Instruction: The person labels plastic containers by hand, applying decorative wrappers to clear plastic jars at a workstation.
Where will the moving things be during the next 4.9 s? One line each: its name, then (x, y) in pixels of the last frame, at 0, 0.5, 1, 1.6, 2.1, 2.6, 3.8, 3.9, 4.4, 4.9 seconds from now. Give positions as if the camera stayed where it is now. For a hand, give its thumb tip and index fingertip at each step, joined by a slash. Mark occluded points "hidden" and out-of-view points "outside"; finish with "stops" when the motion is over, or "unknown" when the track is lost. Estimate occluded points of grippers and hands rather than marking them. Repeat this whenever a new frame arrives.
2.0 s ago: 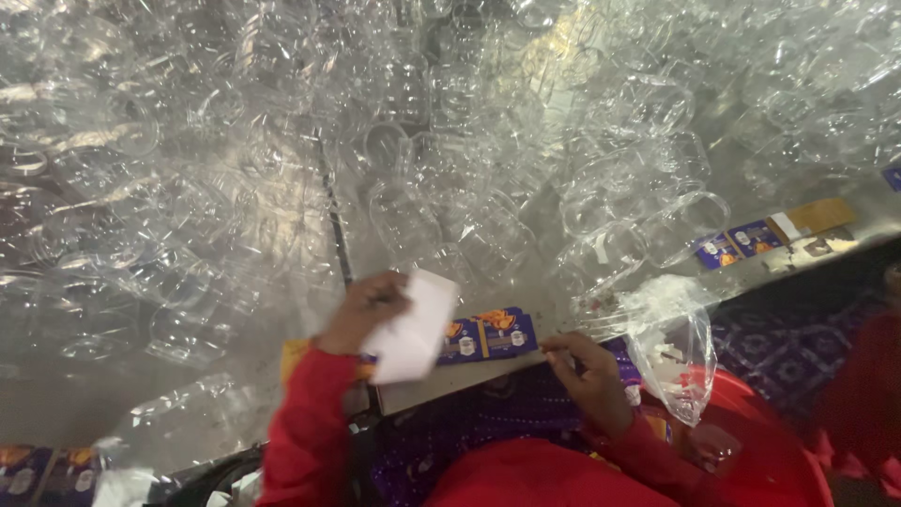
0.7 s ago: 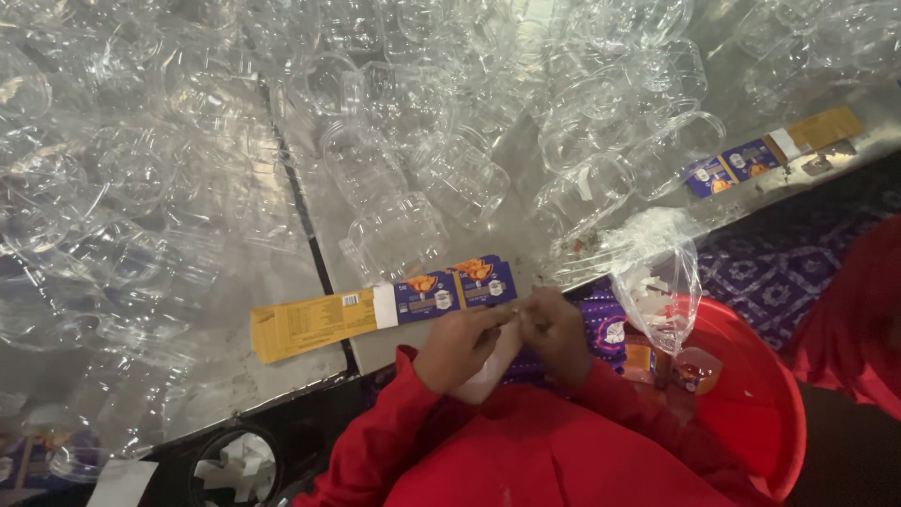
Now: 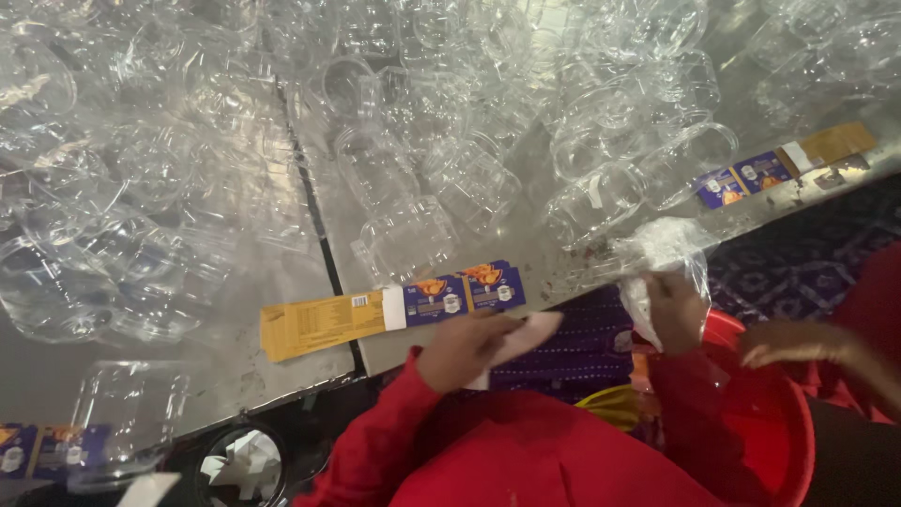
purple and yellow wrapper label: (524, 338) (586, 332) (607, 312) (517, 387) (512, 365) (505, 308) (566, 354) (608, 361) hidden hidden
clear plastic jar: (408, 241) (408, 241) (430, 279) (490, 361) (505, 355) (491, 302) (564, 344) (610, 345) hidden hidden
purple and yellow wrapper label: (394, 308) (394, 308) (394, 308) (394, 308) (394, 308) (394, 308) (394, 308) (394, 308) (386, 314) (545, 337)
left hand: (506, 342)/(521, 324) (430, 296)/(421, 275) (409, 299)/(409, 279) (469, 388)/(465, 378) (465, 351)/(460, 305) (433, 314)/(433, 297) (524, 338)/(515, 321) (495, 318)/(486, 298) (466, 308)/(446, 308) (547, 326)/(546, 324)
right hand: (648, 283)/(650, 282) (591, 305)/(577, 304) (618, 291)/(612, 289) (541, 375)/(550, 376) (518, 360)/(516, 329) (522, 346)/(515, 330) (559, 368)/(552, 303) (586, 352)/(589, 316) (572, 352)/(571, 321) (562, 343)/(559, 313)

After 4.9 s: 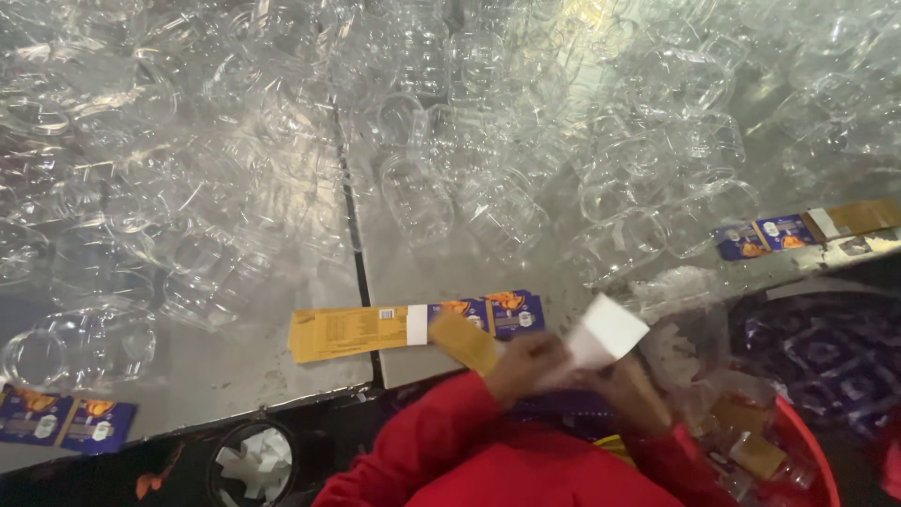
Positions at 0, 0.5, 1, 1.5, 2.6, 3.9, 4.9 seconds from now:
purple and yellow wrapper label: (570, 352) (561, 387) (542, 383) (532, 371) (541, 382) (533, 356) (675, 380)
left hand: (564, 356)/(563, 354) (557, 376)/(555, 359) (536, 371)/(542, 350) (520, 358)/(521, 341) (536, 376)/(536, 352) (512, 357)/(522, 335) (507, 247)/(496, 205)
right hand: (579, 375)/(577, 345) (582, 352)/(581, 336) (589, 347)/(587, 333) (606, 322)/(595, 330) (562, 356)/(559, 342) (684, 332)/(684, 323) (712, 337)/(714, 320)

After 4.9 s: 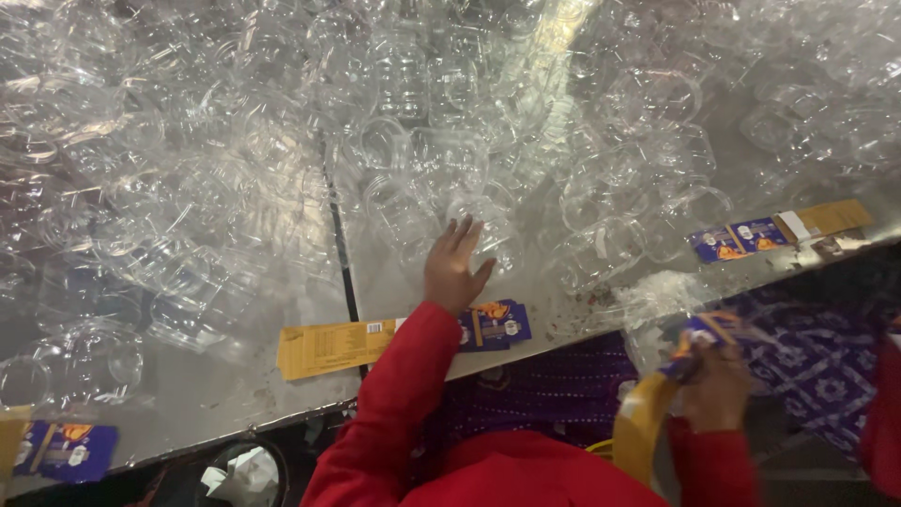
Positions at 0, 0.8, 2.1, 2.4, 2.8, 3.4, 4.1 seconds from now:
purple and yellow wrapper label: (662, 387) (623, 374) (530, 367) (513, 354) (530, 376) (403, 308) (362, 287)
clear plastic jar: (483, 230) (499, 388) (526, 370) (491, 313) (517, 368) (376, 293) (361, 272)
purple and yellow wrapper label: (394, 337) (394, 337) (394, 337) (394, 337) (394, 337) (394, 337) (420, 340)
left hand: (493, 262)/(481, 222) (529, 397)/(494, 321) (476, 350)/(479, 338) (482, 366)/(472, 336) (497, 375)/(487, 366) (401, 302)/(393, 291) (468, 353)/(470, 347)
right hand: (696, 344)/(697, 327) (620, 365)/(610, 361) (532, 391)/(526, 366) (548, 395)/(538, 373) (550, 373)/(555, 366) (523, 366)/(523, 331) (536, 343)/(530, 328)

